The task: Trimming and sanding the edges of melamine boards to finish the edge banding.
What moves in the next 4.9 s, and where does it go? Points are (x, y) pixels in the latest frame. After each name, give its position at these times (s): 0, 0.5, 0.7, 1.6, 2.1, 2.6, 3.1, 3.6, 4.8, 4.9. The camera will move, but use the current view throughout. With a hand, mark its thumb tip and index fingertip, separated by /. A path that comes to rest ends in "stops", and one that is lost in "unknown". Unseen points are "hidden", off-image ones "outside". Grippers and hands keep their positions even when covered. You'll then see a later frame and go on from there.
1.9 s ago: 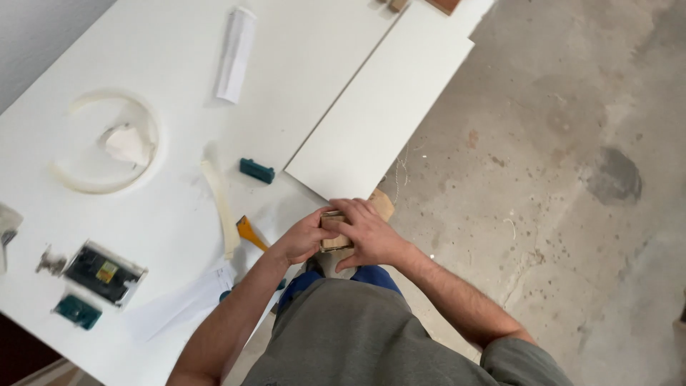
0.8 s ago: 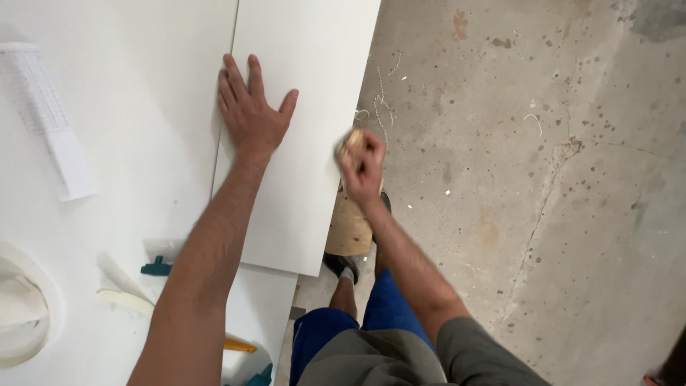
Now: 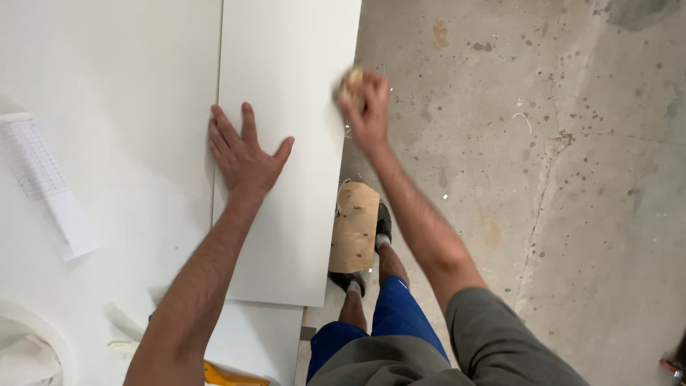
wooden sanding block: (350, 87) outside (358, 21) outside (350, 41) (340, 163) (330, 302) (329, 234) (343, 51) (344, 48)
left hand: (290, 142)/(246, 105) (293, 142)/(246, 99) (294, 142)/(248, 97) (297, 139)/(253, 97) (292, 139)/(248, 104) (292, 137)/(247, 108) (294, 135)/(249, 120) (294, 137)/(252, 121) (295, 148)/(253, 107) (296, 148)/(254, 107)
right hand: (341, 96)/(345, 83) outside (352, 23)/(357, 12) outside (340, 49)/(343, 39) (335, 179)/(339, 162) (323, 318)/(323, 308) (321, 252)/(322, 239) (336, 66)/(340, 56) (336, 61)/(340, 50)

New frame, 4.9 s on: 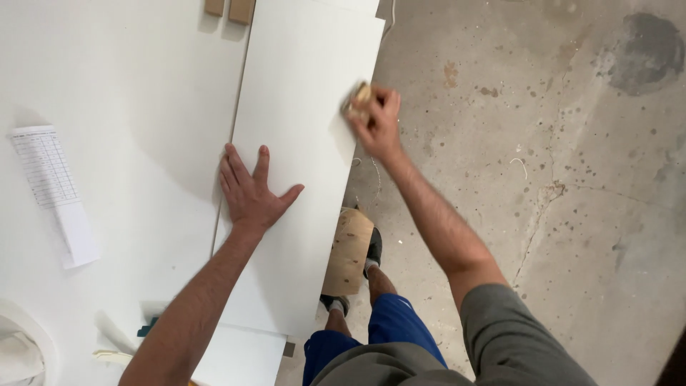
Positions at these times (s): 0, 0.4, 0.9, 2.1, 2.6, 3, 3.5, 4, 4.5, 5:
wooden sanding block: (358, 101) (348, 183) hidden (265, 352) stops
yellow scraper: outside outside outside (299, 373) (300, 361) (302, 351) (316, 307) (330, 245) (349, 158) (367, 93)
left hand: (300, 188)/(266, 149) (296, 183)/(262, 150) (296, 228)/(278, 212) (265, 250)/(248, 233) (266, 250)/(249, 232) (266, 250)/(250, 231) (269, 247)/(250, 229) stops
right hand: (349, 113)/(353, 103) (338, 194)/(342, 188) (259, 360)/(257, 354) (297, 370)/(294, 374) (298, 360)/(294, 362) (300, 347)/(296, 350) (313, 304)/(308, 304) (328, 241)/(322, 240) (347, 150)/(343, 150) (365, 82)/(361, 84)

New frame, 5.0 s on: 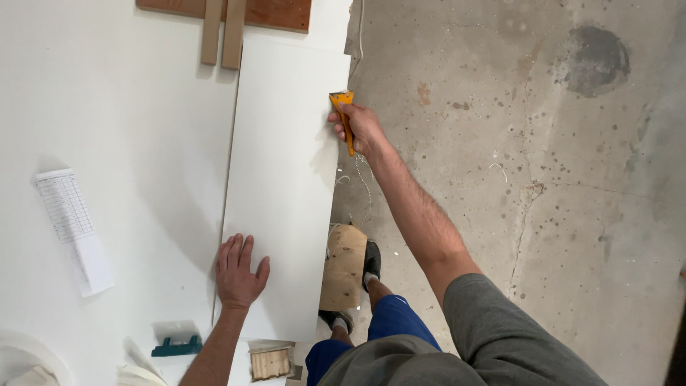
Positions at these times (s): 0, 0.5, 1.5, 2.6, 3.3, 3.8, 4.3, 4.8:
wooden sanding block: (270, 361) (270, 361) (270, 361) (270, 361) (300, 349) (316, 333) (320, 289) (311, 337)
yellow scraper: (344, 114) (349, 82) (393, 245) outside outside stops
left hand: (266, 257)/(252, 238) (266, 256)/(252, 237) (314, 243)/(315, 236) outside outside (284, 239)/(252, 211) (290, 237)/(254, 213) (290, 238)/(255, 212)
right hand: (341, 105)/(338, 107) (346, 72)/(343, 76) (391, 253)/(384, 246) outside (303, 347)/(299, 326) (312, 346)/(313, 337) (318, 303)/(317, 286) (307, 351)/(305, 344)

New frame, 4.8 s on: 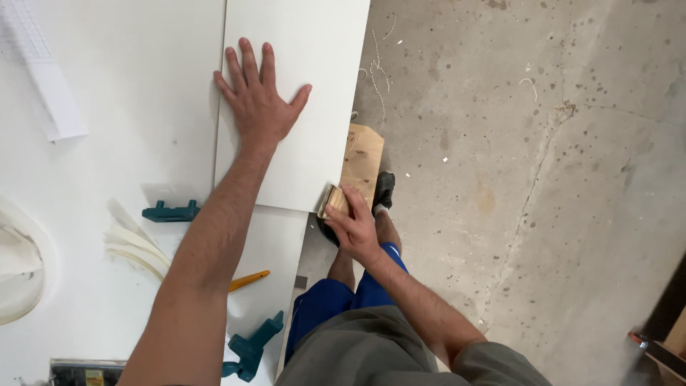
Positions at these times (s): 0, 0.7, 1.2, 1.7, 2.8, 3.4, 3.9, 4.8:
wooden sanding block: (333, 203) (345, 152) (339, 186) (342, 142) (347, 61) outside outside outside
left hand: (309, 86)/(265, 42) (301, 78)/(256, 43) (299, 80)/(254, 43) (300, 81)/(255, 44) (304, 93)/(268, 41) (304, 91)/(267, 47) outside outside
right hand: (328, 219)/(327, 207) (344, 170)/(343, 159) (334, 198)/(332, 189) (335, 157)/(336, 145) (341, 80)/(337, 63) (359, 12)/outside outside outside

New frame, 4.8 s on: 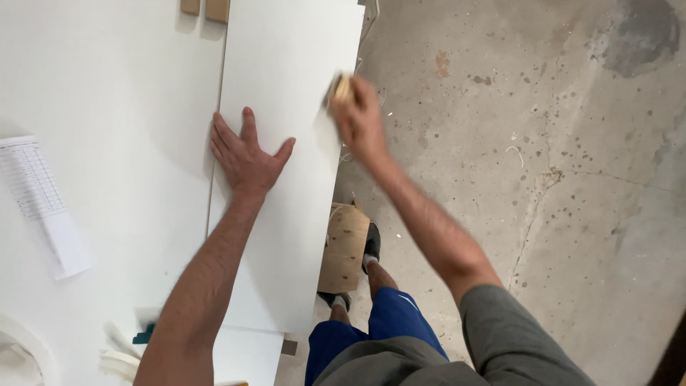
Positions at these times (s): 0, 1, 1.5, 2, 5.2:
wooden sanding block: (339, 92) (345, 118) (360, 12) (343, 66) (253, 375)
left hand: (293, 140)/(247, 110) (289, 142)/(245, 109) (292, 142)/(250, 112) (293, 143)/(250, 112) (277, 134)/(247, 122)
right hand: (331, 127)/(328, 117) (342, 134)/(343, 122) (352, 26)/(351, 13) (336, 83)/(334, 71) (288, 383)/(263, 381)

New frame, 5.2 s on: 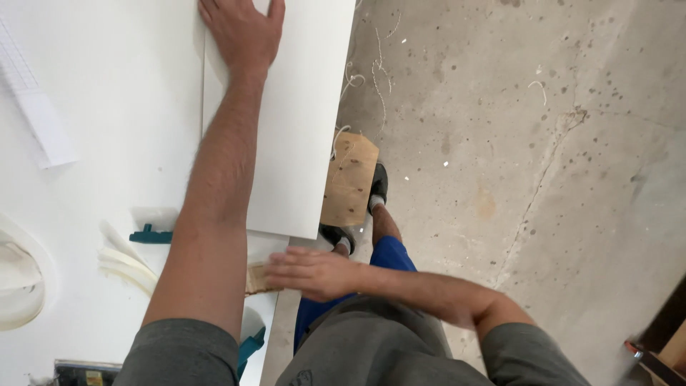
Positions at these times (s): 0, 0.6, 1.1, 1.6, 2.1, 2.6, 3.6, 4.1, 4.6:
white melamine board: (273, 96) (273, 96) (273, 96) (273, 96) (273, 96) (273, 96) (246, 60) (197, 41) outside
left hand: outside outside (278, 0)/outside (276, 6)/outside (283, 13)/outside (331, 159)/(329, 115) (242, 175)/(217, 146) (83, 306)/(40, 342) (185, 139)/(148, 113)
right hand: (294, 282)/(267, 276) outside outside (332, 47)/(325, 63) (287, 215)/(304, 212) (358, 211)/(368, 216) (251, 23)/(236, 19) (163, 38)/outside outside

